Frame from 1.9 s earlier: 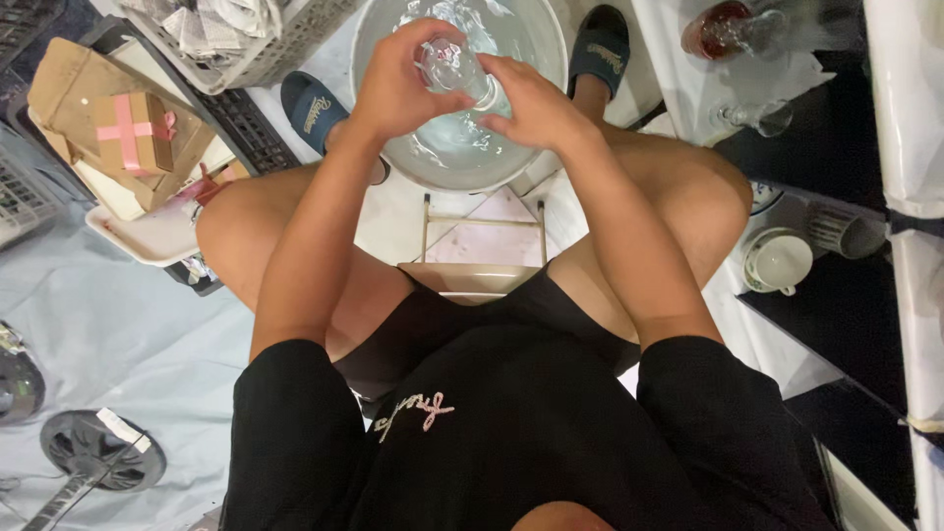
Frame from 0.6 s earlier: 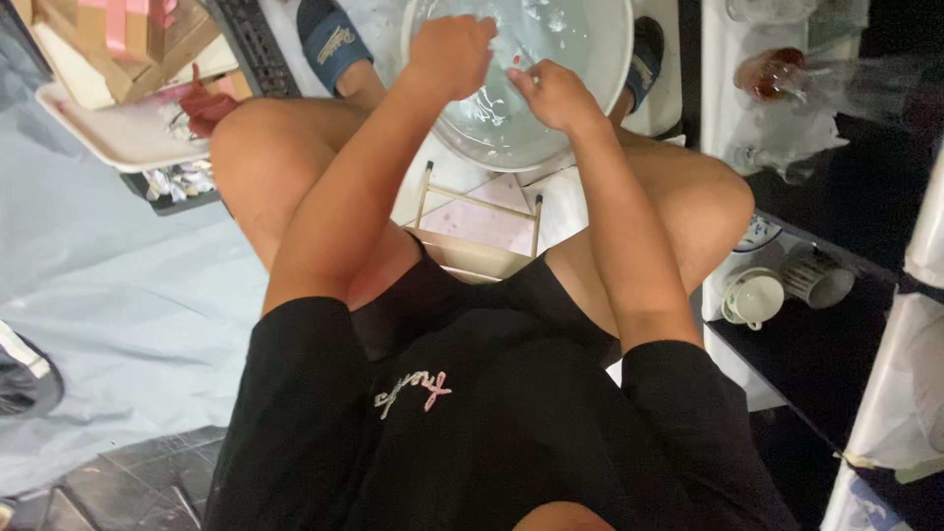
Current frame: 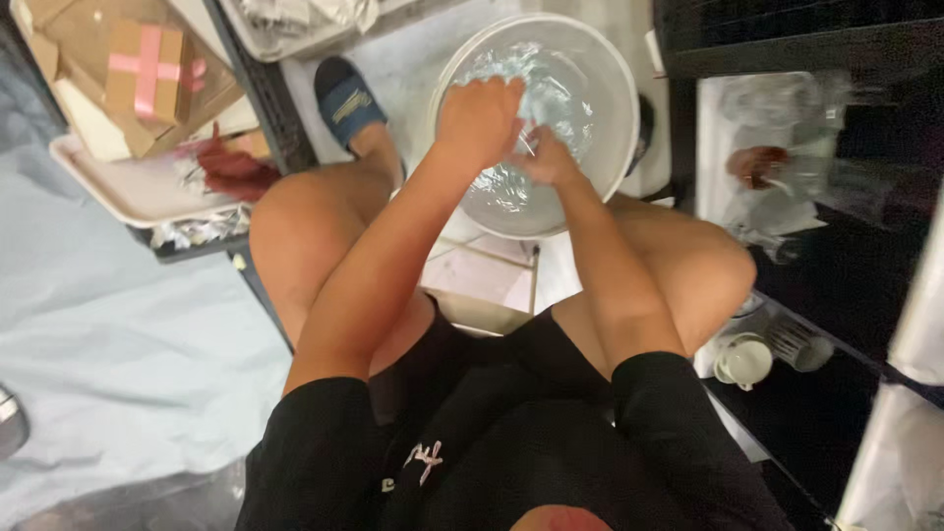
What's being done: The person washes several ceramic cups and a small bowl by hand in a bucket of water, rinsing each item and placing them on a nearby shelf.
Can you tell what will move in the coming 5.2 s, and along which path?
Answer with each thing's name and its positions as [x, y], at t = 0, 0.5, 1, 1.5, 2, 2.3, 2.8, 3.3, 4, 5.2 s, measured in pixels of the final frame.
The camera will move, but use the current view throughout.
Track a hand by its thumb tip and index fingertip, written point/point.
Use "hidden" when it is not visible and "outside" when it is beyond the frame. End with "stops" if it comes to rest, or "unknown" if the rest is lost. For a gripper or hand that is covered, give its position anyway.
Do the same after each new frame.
small clear glass cup: [527, 136] [513, 128] [537, 127] [541, 161] [533, 136] [529, 124] [521, 131] [514, 140] [529, 167] [675, 449]
right hand: [521, 161]/[533, 145] [491, 150]/[509, 120] [516, 145]/[533, 114] [550, 117]/[514, 141] [519, 129]/[535, 115] [521, 126]/[531, 107] [511, 133]/[520, 116] [494, 137]/[513, 118] [499, 159]/[507, 145] [654, 438]/[703, 442]

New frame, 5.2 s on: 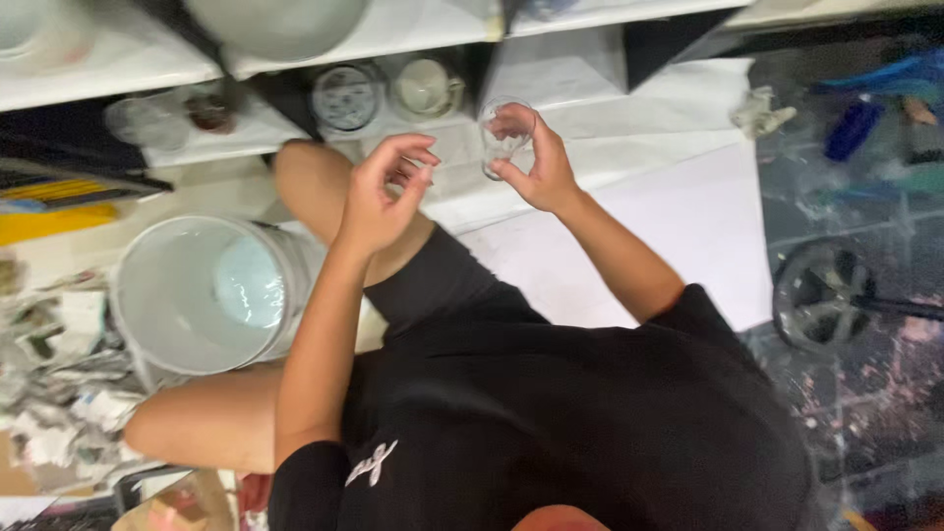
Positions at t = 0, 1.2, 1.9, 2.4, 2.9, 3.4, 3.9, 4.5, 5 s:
white ceramic bowl with blue pattern: [277, 18] [277, 18] [393, 48] [342, 164] [244, 157] [263, 173] [302, 179] [314, 179] [303, 189]
left hand: [424, 171]/[426, 138] [464, 119]/[468, 71] [411, 131]/[420, 121] [338, 239]/[348, 236] [203, 226]/[181, 229] [252, 220]/[233, 217] [260, 227]/[242, 224] [147, 279]/[94, 277] [105, 392]/[96, 389]
right hand: [488, 162]/[499, 107] [495, 18]/outside [516, 195]/[520, 165] [423, 178]/[402, 146] [270, 112]/[240, 93] [280, 135]/[259, 134] [309, 145]/[290, 141] [322, 151]/[322, 146] [315, 162]/[315, 155]

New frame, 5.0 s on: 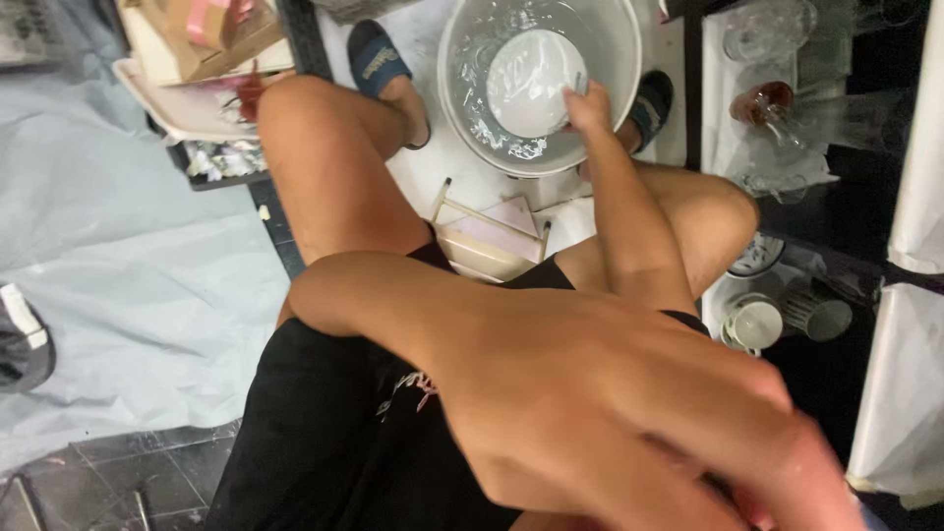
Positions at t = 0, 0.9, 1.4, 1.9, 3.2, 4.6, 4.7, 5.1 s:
white ceramic bowl with blue pattern: [535, 83] [536, 69] [526, 74] [538, 53] [556, 43] [538, 77] stops
left hand: [681, 479]/[727, 529] [521, 16]/outside [515, 64]/[493, 20] [520, 56]/[515, 4] [496, 106]/[490, 60] [491, 76]/[493, 61] [488, 63]/[484, 40] [496, 70]/[475, 35]
right hand: [565, 89]/[569, 83] [558, 82]/[561, 73] [546, 77]/[549, 68] [583, 49]/[552, 59] [591, 73]/[593, 12] [556, 86]/[552, 88] [561, 85]/[555, 83] [563, 93]/[556, 84]

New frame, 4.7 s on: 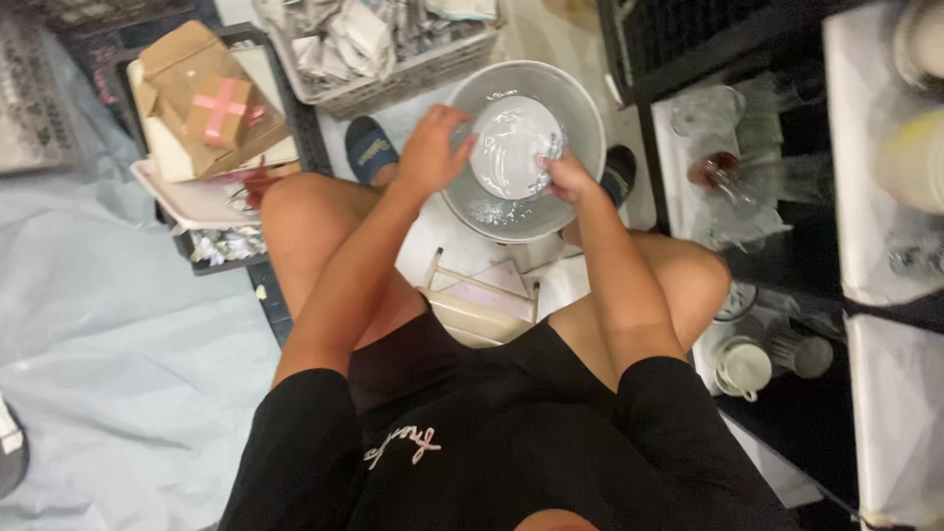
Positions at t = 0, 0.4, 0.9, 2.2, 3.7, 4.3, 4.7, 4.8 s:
white ceramic bowl with blue pattern: [516, 148] [512, 149] [509, 147] [487, 154] [487, 141] [492, 147] [489, 138] [490, 133]
left hand: [471, 143]/[466, 124] [478, 147]/[458, 120] [483, 144]/[456, 111] [444, 153]/[452, 152] [453, 142]/[456, 148] [468, 148]/[457, 122] [474, 151]/[460, 108] [476, 163]/[465, 111]
right hand: [536, 155]/[531, 154] [538, 162]/[532, 154] [535, 160]/[533, 157] [538, 142]/[546, 124] [490, 202]/[488, 192] [499, 197]/[491, 179] [500, 164]/[489, 146] [507, 146]/[495, 135]

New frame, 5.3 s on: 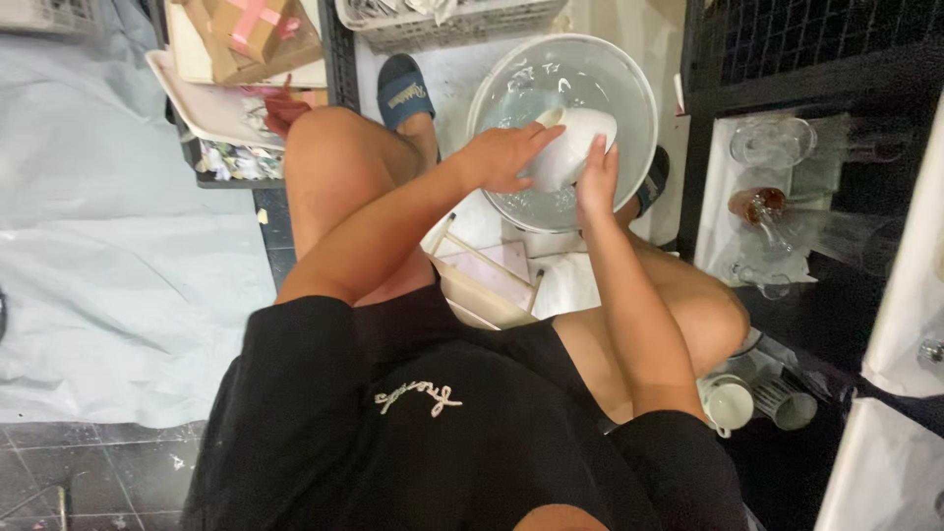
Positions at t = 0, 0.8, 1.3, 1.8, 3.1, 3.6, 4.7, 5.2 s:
white ceramic bowl with blue pattern: [572, 148] [547, 153] [547, 157] [549, 118] [582, 139] [570, 134] [546, 160] [544, 150]
left hand: [526, 186]/[560, 127] [528, 176]/[539, 141] [528, 174]/[538, 143] [525, 162]/[523, 145] [522, 174]/[525, 155] [523, 180]/[527, 160] [526, 189]/[530, 171] [525, 186]/[530, 169]
right hand: [604, 136]/[590, 133] [557, 134]/[560, 146] [542, 140]/[553, 143] [574, 114]/[565, 109] [635, 123]/[621, 112] [614, 114]/[600, 112] [541, 144]/[554, 146] [536, 153]/[547, 153]

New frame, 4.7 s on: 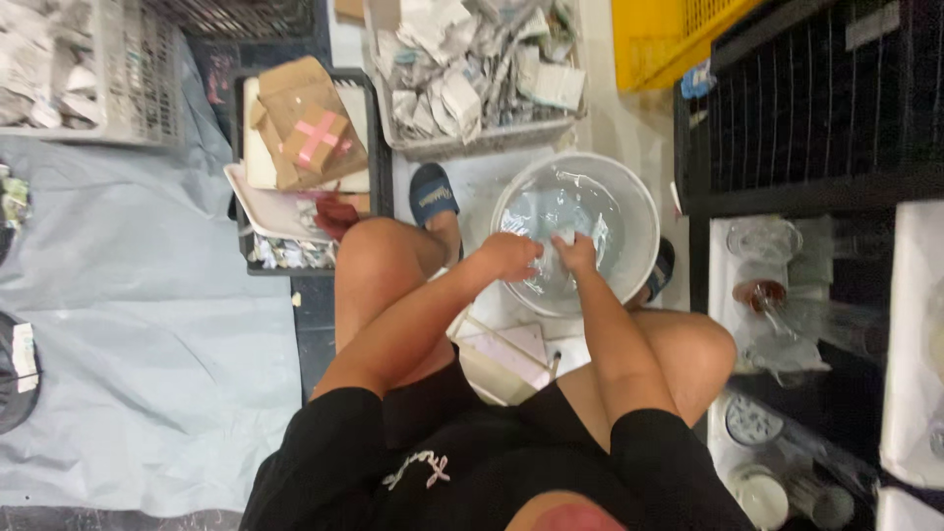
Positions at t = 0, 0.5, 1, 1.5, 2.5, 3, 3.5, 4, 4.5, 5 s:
white ceramic bowl with blue pattern: [555, 248] [553, 238] [554, 240] [565, 227] [576, 223] [569, 230] [569, 223] [558, 235] [571, 235] [567, 234]
left hand: [534, 275]/[539, 259] [533, 273]/[538, 257] [531, 265]/[534, 249] [528, 258]/[534, 247] [531, 246]/[536, 239] [521, 250]/[526, 239] [524, 259]/[537, 245] [536, 260]/[543, 253] outside outside
right hand: [549, 234]/[562, 235] [545, 241]/[555, 240] [544, 247]/[550, 239] [574, 225]/[573, 219] [594, 226]/[588, 220] [577, 233]/[576, 232] [572, 232]/[582, 226] [561, 240]/[570, 229] [556, 269]/[555, 262] [568, 275]/[557, 263]

